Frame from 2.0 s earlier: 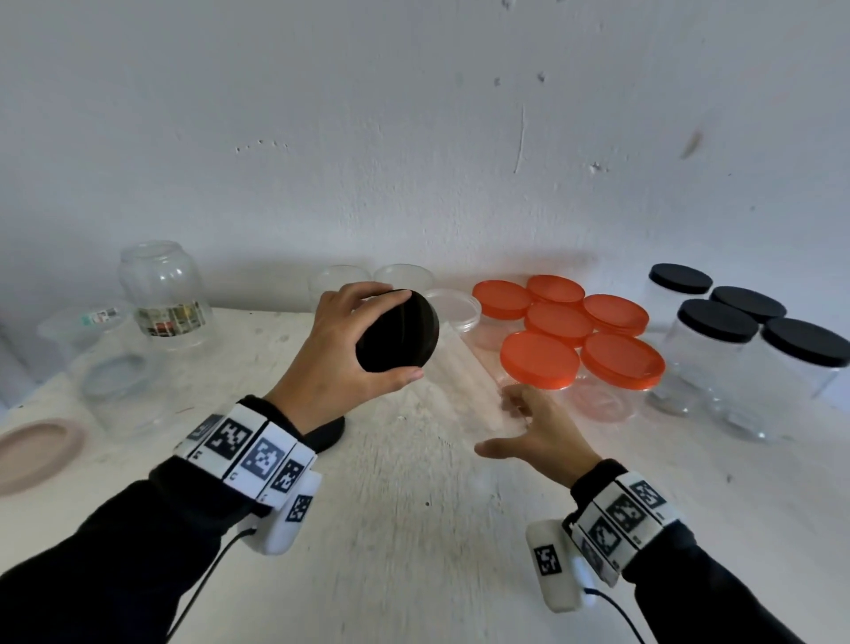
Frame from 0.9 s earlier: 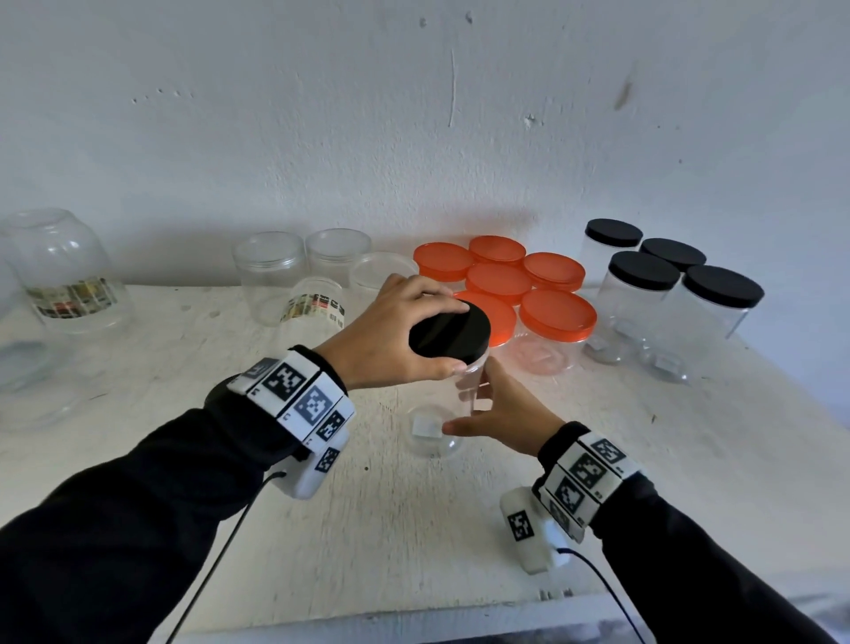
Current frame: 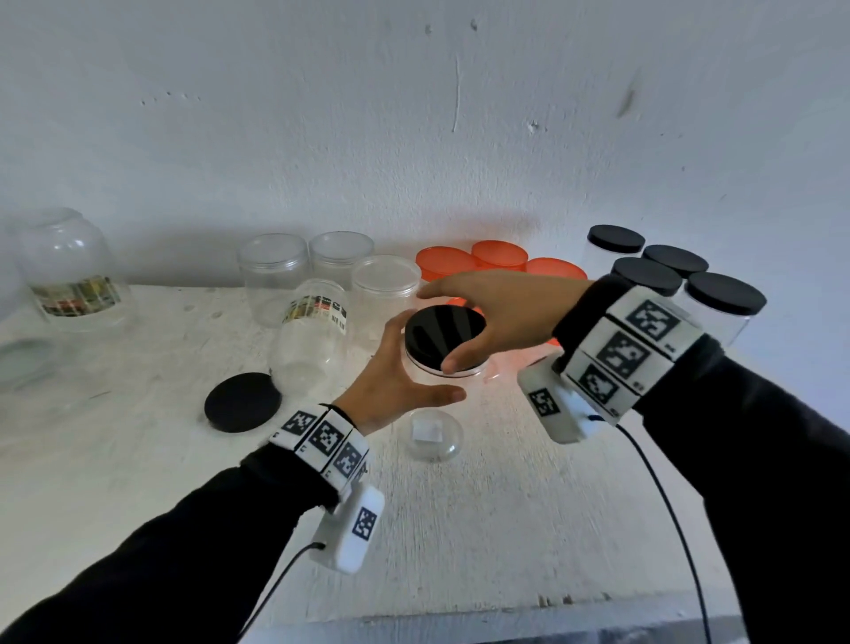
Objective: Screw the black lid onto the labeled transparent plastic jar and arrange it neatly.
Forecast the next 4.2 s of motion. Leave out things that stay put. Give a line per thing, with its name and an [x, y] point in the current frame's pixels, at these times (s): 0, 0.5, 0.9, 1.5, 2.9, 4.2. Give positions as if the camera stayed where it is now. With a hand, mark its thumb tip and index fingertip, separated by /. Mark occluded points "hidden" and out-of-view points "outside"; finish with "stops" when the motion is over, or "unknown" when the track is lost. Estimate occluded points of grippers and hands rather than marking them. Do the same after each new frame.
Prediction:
left hand: [468, 395]/[423, 312] [463, 396]/[446, 324] [461, 397]/[449, 325] [460, 398]/[447, 328] [461, 399]/[444, 329] [460, 402]/[441, 324]
right hand: [434, 363]/[415, 287] [459, 372]/[389, 325] [431, 375]/[397, 317] [458, 368]/[391, 328] [414, 371]/[411, 320] [396, 361]/[425, 320]

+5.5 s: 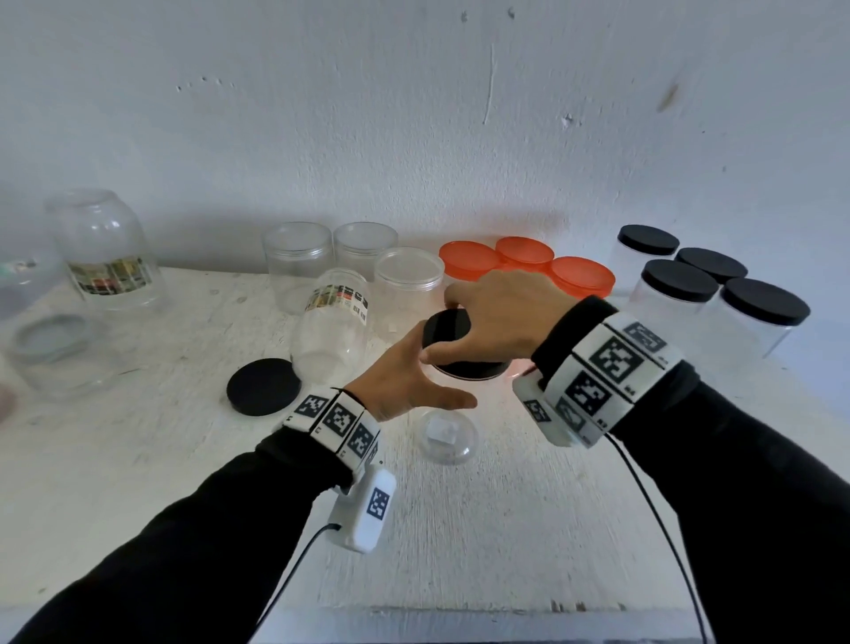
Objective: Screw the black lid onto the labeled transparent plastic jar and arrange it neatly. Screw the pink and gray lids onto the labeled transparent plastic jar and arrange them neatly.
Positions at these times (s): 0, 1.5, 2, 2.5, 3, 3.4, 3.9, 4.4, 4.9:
black lid: [462, 345] [462, 345] [464, 345] [463, 348] [465, 349] [573, 347] [705, 328] [718, 314] [718, 309]
tall clear plastic jar: [453, 405] [452, 406] [454, 405] [454, 409] [455, 411] [560, 410] [679, 384] [689, 369] [687, 366]
left hand: [478, 401]/[461, 320] [483, 400]/[460, 323] [482, 401]/[460, 323] [478, 405]/[466, 327] [486, 408]/[471, 330] [494, 367]/[495, 332] [530, 354]/[518, 317] [521, 342]/[519, 303] [519, 320]/[512, 296]
right hand: [419, 350]/[448, 310] [418, 354]/[442, 311] [418, 354]/[439, 313] [424, 371]/[424, 317] [430, 369]/[429, 313] [556, 382]/[542, 314] [685, 354]/[692, 306] [698, 340]/[709, 294] [671, 328]/[700, 296]

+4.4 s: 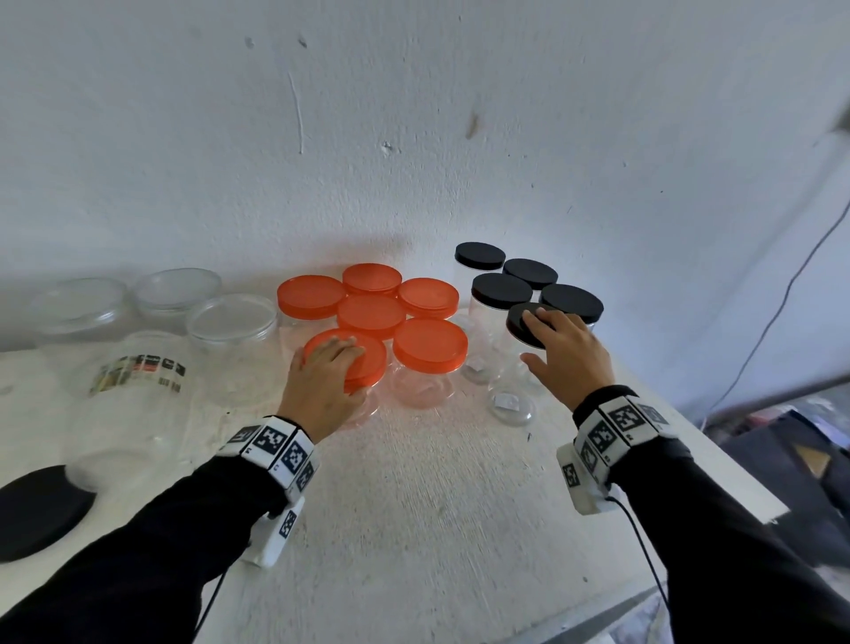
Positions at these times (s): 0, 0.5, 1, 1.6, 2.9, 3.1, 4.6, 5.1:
black lid: [534, 324] [532, 321] hidden hidden hidden hidden [451, 334] [451, 334]
tall clear plastic jar: [521, 378] [509, 378] hidden hidden hidden hidden [289, 399] [289, 399]
pink lid: outside outside outside hidden outside outside [162, 374] [165, 381]
clear jar with colorful label: [130, 409] [130, 409] [130, 409] [114, 413] [106, 402] [111, 402] [231, 442] [225, 445]
left hand: [369, 380]/[362, 339] [345, 368]/[344, 339] outside/[15, 443] outside outside outside [183, 410]/[236, 337] [185, 452]/[225, 320]
right hand: [522, 350]/[526, 306] [498, 345]/[517, 309] [128, 389]/[147, 333] [67, 447]/[88, 388] [59, 435]/[122, 355] [73, 435]/[134, 362] [211, 483]/[261, 380] [209, 488]/[263, 372]

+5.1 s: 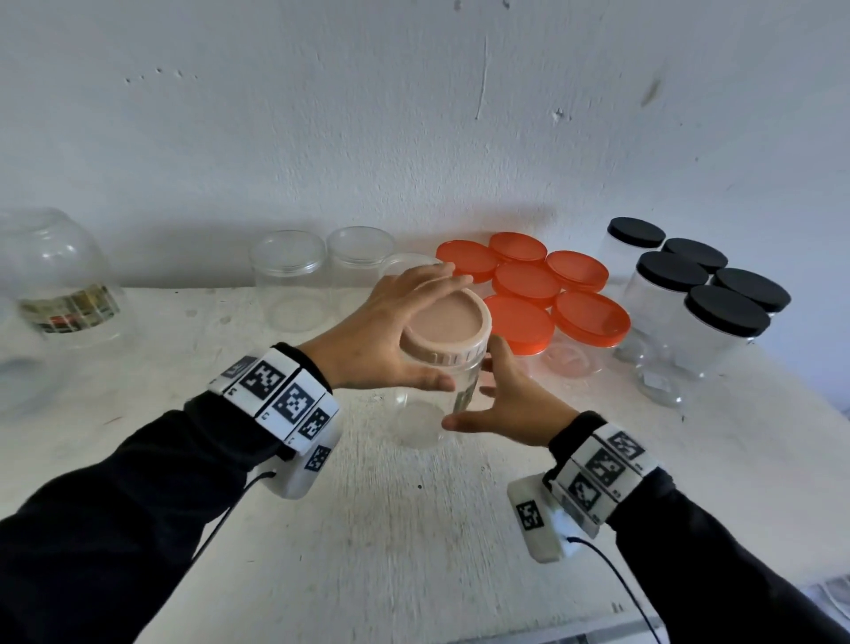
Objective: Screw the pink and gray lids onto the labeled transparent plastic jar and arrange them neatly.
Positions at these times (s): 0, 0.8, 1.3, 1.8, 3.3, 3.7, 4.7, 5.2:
pink lid: [446, 327] [436, 323] [433, 335] [436, 335] [348, 273] [217, 289] [154, 232] [151, 211]
clear jar with colorful label: [433, 388] [429, 387] [428, 394] [429, 396] [324, 336] [204, 340] [172, 288] [169, 267]
tall clear plastic jar: [19, 372] [19, 372] [19, 372] [19, 372] [19, 372] [19, 372] [5, 379] outside
left hand: [459, 388]/[471, 278] [449, 387]/[426, 306] [428, 392]/[432, 309] [434, 396]/[431, 315] [255, 323]/[241, 287] outside [39, 336]/outside [25, 336]/outside
right hand: [439, 421]/[466, 328] [424, 355]/[389, 289] [441, 372]/[375, 316] [390, 346]/[406, 283] [305, 288]/[302, 230] [187, 307]/[168, 249] [157, 287]/[123, 207] [149, 262]/[128, 189]

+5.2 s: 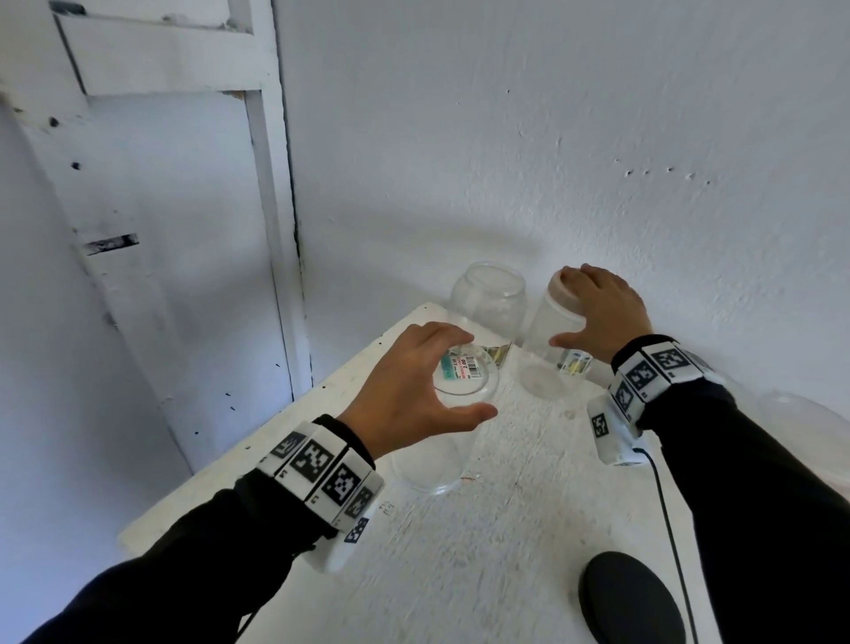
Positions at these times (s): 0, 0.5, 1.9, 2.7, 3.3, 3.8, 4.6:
tall clear plastic jar: [445, 418] [443, 413] [751, 469] outside outside outside outside
black lid: [631, 603] [631, 603] [631, 603] [637, 618] [728, 549] outside outside
left hand: [498, 413]/[476, 336] [479, 423]/[445, 291] [601, 462]/[588, 388] outside/[703, 586] outside/[751, 504] outside outside
right hand: [550, 339]/[568, 267] [522, 307]/[547, 254] [789, 530]/[846, 419] outside outside outside outside

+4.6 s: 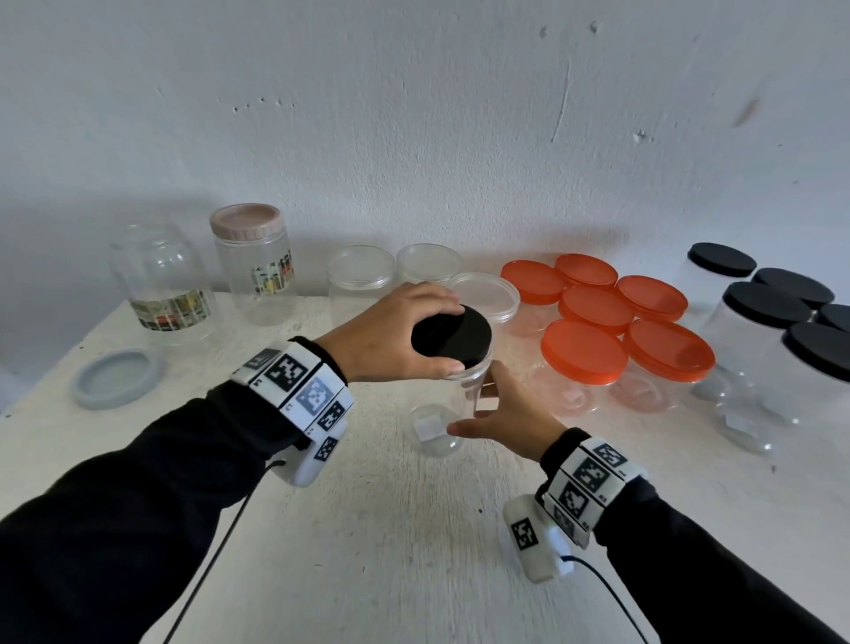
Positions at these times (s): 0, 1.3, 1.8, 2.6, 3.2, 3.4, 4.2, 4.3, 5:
tall clear plastic jar: [442, 396] [436, 401] [437, 402] [437, 404] [437, 408] [437, 409] [438, 414] stops
black lid: [452, 336] [440, 342] [440, 341] [440, 345] [443, 349] [443, 350] [443, 355] stops
left hand: [464, 368]/[468, 305] [468, 398]/[452, 327] [456, 400]/[452, 332] [466, 405]/[450, 333] [454, 410]/[452, 340] [463, 414]/[454, 335] [457, 418]/[453, 343] [460, 417]/[454, 342] [464, 419]/[454, 344]
right hand: [446, 426]/[465, 376] [458, 377]/[407, 314] [441, 379]/[410, 316] [443, 384]/[401, 326] [443, 392]/[400, 325] [429, 389]/[406, 324] [418, 391]/[410, 331] [408, 375]/[431, 326] [396, 367]/[432, 322]

